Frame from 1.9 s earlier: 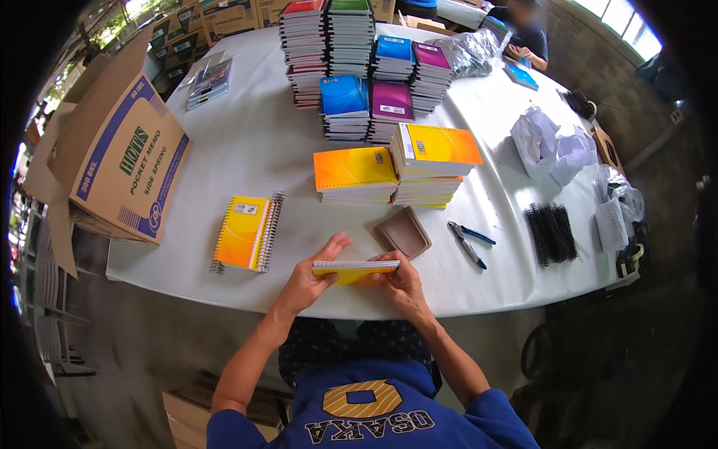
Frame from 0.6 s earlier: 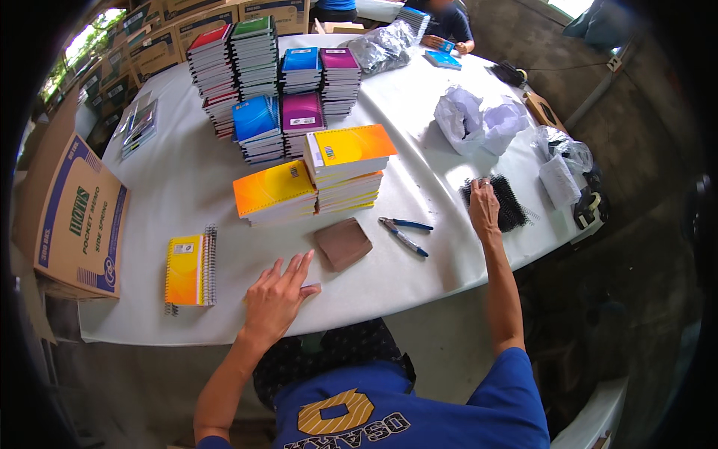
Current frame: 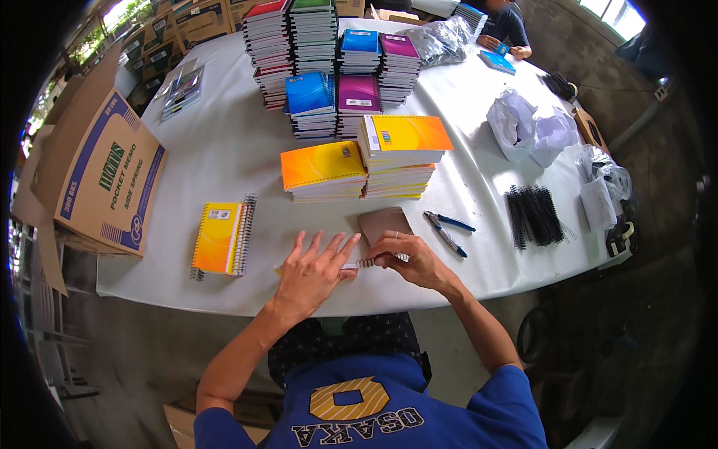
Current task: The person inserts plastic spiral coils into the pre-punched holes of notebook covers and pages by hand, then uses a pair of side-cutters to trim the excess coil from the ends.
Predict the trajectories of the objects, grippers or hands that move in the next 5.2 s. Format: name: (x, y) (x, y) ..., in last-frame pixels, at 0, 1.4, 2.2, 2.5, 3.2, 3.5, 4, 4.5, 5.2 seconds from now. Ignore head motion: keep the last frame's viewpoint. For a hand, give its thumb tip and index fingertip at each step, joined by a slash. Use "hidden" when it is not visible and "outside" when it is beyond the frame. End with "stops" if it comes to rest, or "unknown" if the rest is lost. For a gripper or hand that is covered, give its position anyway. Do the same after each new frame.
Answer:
yellow-orange notebook: (320, 271) (317, 270) (321, 265) (320, 263) (322, 261) (321, 265) (314, 246) (310, 238) (303, 265)
brown rubbing pad: (385, 228) (367, 251) (355, 242) (350, 243) (328, 244) (334, 229) (374, 230) stops
blue-handled side cutters: (447, 229) (447, 229) (447, 229) (447, 229) (447, 229) (447, 229) (444, 224) (334, 291) (315, 277)
black spiral coil: (378, 262) (387, 265) (376, 262) (366, 259) (336, 256) (331, 263) (324, 250) (329, 244) (327, 266)
left hand: (355, 276)/(356, 235) (345, 275)/(337, 216) (328, 272)/(318, 216) (323, 264)/(304, 204) (319, 261)/(279, 207) (313, 262)/(292, 215) (313, 268)/(304, 232) (326, 272)/(318, 240) (316, 318)/(305, 282)
right hand: (378, 262)/(370, 258) (382, 259)/(364, 247) (366, 256)/(360, 243) (370, 251)/(353, 243) (340, 249)/(331, 239) (346, 243)/(339, 229) (438, 237)/(446, 213) (340, 304)/(329, 280) (333, 280)/(309, 265)

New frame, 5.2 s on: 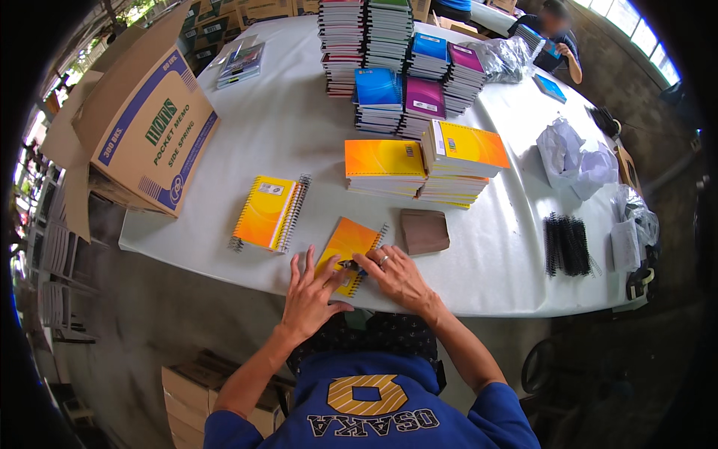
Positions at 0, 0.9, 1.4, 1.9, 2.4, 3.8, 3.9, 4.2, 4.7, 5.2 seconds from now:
yellow-orange notebook: (347, 254) (365, 246) (364, 242) (291, 199) (268, 201) stops
yellow-orange notebook: (384, 158) (384, 158) (384, 158) (384, 158) (384, 157) (363, 261) (363, 258) (367, 259) (365, 257) (355, 249)
brown rubbing pad: (424, 231) (424, 231) (424, 231) (424, 231) (424, 231) (424, 231) (431, 225) (510, 255) (503, 243) (476, 240)
blue-handled side cutters: (361, 267) (386, 287) (384, 289) (478, 246) (485, 251) stops
black spiral coil: (369, 258) (376, 243) (379, 240) (300, 197) (286, 210) stops
left hand: (348, 307)/(345, 271) (371, 271)/(366, 233) (368, 264)/(365, 229) (296, 232)/(278, 188) (286, 247)/(273, 204) (391, 269)/(397, 223) (386, 264)/(394, 224) (384, 262)/(398, 227) (383, 261)/(397, 230) (378, 252)/(389, 229)
right hand: (373, 273)/(354, 254) (375, 305)/(384, 265) (370, 305)/(384, 273) (466, 258)/(478, 239) (380, 194)/(378, 168) (410, 261)/(408, 247) (432, 252)/(430, 238) (541, 230)/(545, 231) (500, 241)/(504, 235) (543, 234)/(550, 237)

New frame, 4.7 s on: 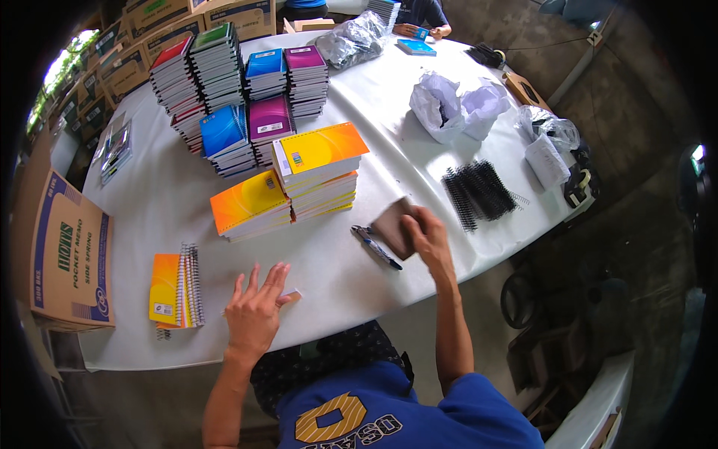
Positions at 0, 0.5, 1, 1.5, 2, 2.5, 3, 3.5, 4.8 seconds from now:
yellow-orange notebook: (266, 301) (255, 297) (256, 294) (255, 288) (258, 290) (259, 306) (259, 284) (273, 277) (294, 288)
brown rubbing pad: (396, 228) (334, 256) (334, 256) (334, 256) (334, 256) (306, 267) (281, 274) (280, 261) (291, 253)
black spiral coil: hidden hidden (339, 254) (311, 265) (316, 276) (324, 292) (322, 277) (319, 274) (301, 274)
left hand: (286, 296)/(284, 263) (278, 290)/(279, 264) (276, 289)/(282, 257) (279, 281)/(280, 247) (296, 289)/(297, 256) (288, 305)/(278, 250) (273, 288)/(259, 238) (278, 277)/(238, 220) (276, 294)/(265, 254)
right hand: (400, 222)/(403, 214) (451, 190)/(460, 190) (341, 257)/(332, 246) (309, 272)/(301, 265) (312, 279)/(306, 272) (344, 269)/(321, 261) (307, 273)/(290, 260) (311, 254)/(298, 247) (305, 260)/(300, 251)

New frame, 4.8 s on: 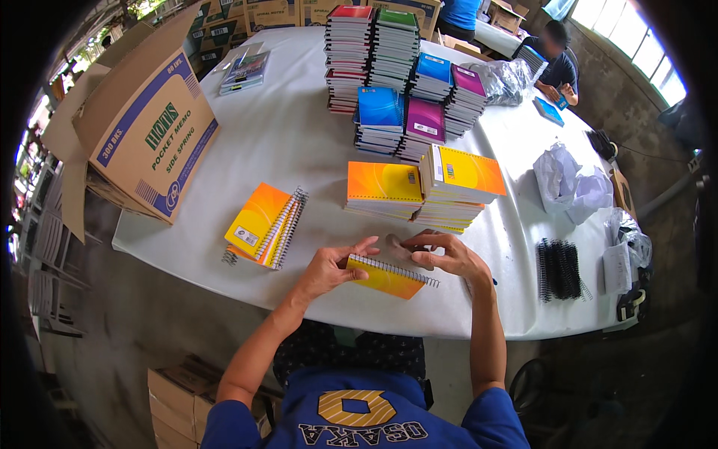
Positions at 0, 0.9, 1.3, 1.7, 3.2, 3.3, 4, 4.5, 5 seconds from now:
yellow-orange notebook: (385, 278) (352, 246) (352, 255) (352, 256) (266, 227) stops
yellow-orange notebook: (384, 182) (384, 182) (384, 182) (384, 182) (384, 182) (385, 181) (384, 258) (362, 274) (351, 274)
brown rubbing pad: (405, 248) (424, 253) stops
blue-handled side cutters: (485, 281) (470, 266) (389, 301) (376, 308) (481, 266) stops
black spiral coil: (393, 269) (363, 249) (370, 257) (367, 258) (287, 228) stops
left hand: (369, 276)/(374, 236) (356, 278)/(355, 241) (363, 284)/(358, 249) (350, 283)/(357, 248) (247, 225)/(240, 199) (246, 220)/(231, 190) (361, 279)/(368, 243) (386, 287)/(388, 236) (382, 281)/(391, 245)
right hand: (412, 260)/(405, 249) (462, 278)/(470, 255) (384, 313)/(387, 290) (374, 305)/(366, 308) (324, 227)/(314, 210) (368, 207)/(359, 188) (414, 249)/(428, 238) (375, 284)/(378, 270) (537, 254)/(541, 257)

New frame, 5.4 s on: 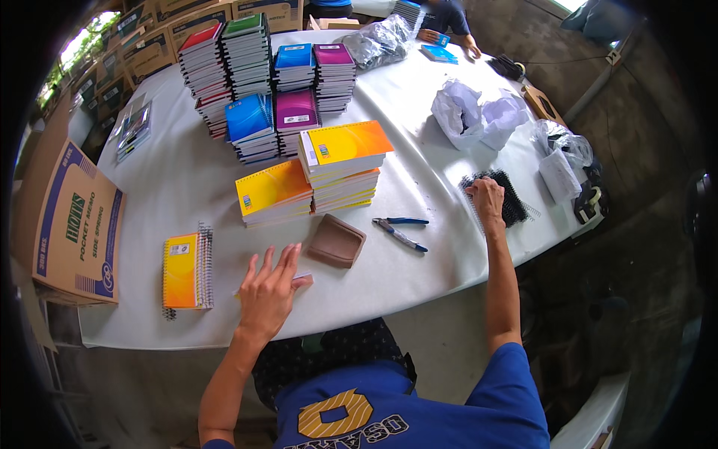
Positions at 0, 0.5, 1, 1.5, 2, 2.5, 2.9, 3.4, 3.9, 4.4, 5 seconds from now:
yellow-orange notebook: (275, 285) (275, 288) (275, 284) (277, 285) (275, 292) (276, 291) (280, 284) (278, 278) (283, 276) (284, 278) (281, 263)
brown rubbing pad: (335, 241) (335, 241) (335, 241) (335, 241) (329, 266) (318, 265) (309, 265) (298, 256) (287, 252) (293, 247) (336, 245)
black spiral coil: hidden (335, 262) (328, 265) (324, 274) (335, 276) (335, 280) (325, 271) (307, 277) (289, 269) (287, 270) (295, 267)
left hand: (301, 281)/(295, 244) (310, 282)/(300, 244) (304, 280)/(302, 240) (314, 285)/(313, 253) (297, 292)/(288, 241) (291, 295)/(283, 252) (286, 291)/(275, 251) (279, 279)/(243, 221) (276, 277)/(234, 227) (270, 278)/(250, 240) (298, 292)/(278, 260)
right hand: (469, 187)/(474, 189) (335, 262)/(326, 257) (324, 271)/(317, 262) (326, 281)/(325, 272) (342, 270)/(321, 252) (336, 274)/(312, 263) (334, 268)/(305, 264) (316, 260)/(298, 251) (304, 261)/(288, 252) (309, 257)/(293, 243) (393, 249)/(389, 227)

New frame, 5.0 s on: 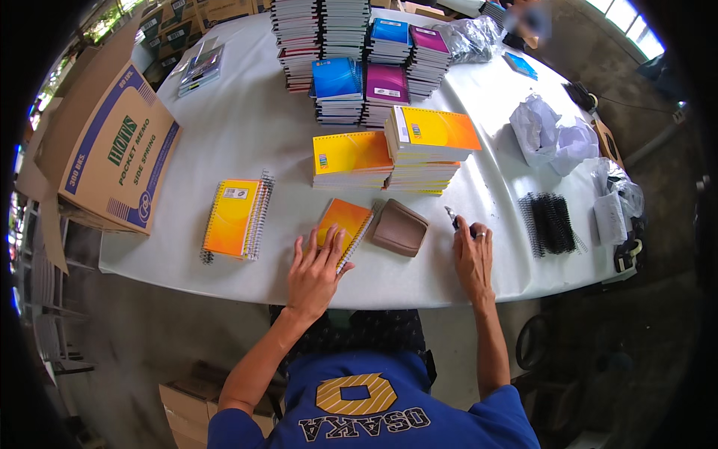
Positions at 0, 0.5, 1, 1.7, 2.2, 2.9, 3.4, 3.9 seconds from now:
yellow-orange notebook: (341, 231) (341, 229) (231, 210) stops
yellow-orange notebook: (352, 153) (352, 153) (352, 153) (325, 147) (339, 260) (336, 254) stops
blue-handled side cutters: (459, 227) (362, 279) (468, 218) (463, 212) (470, 217) stops
black spiral coil: (356, 239) (358, 229) (249, 211) stops
left hand: (350, 264)/(339, 227) (346, 257)/(337, 223) (255, 248)/(232, 204) (310, 145)/(311, 148) (339, 268)/(323, 215) (361, 255)/(378, 219) (363, 253)/(373, 216) (366, 256)/(378, 220)
right hand: (451, 245)/(453, 223) (368, 290)/(359, 276) (469, 226)/(468, 212) (446, 230)/(449, 211) (371, 262)/(369, 253) (523, 211)/(530, 210) (451, 232)/(444, 215) (390, 256)/(387, 245)

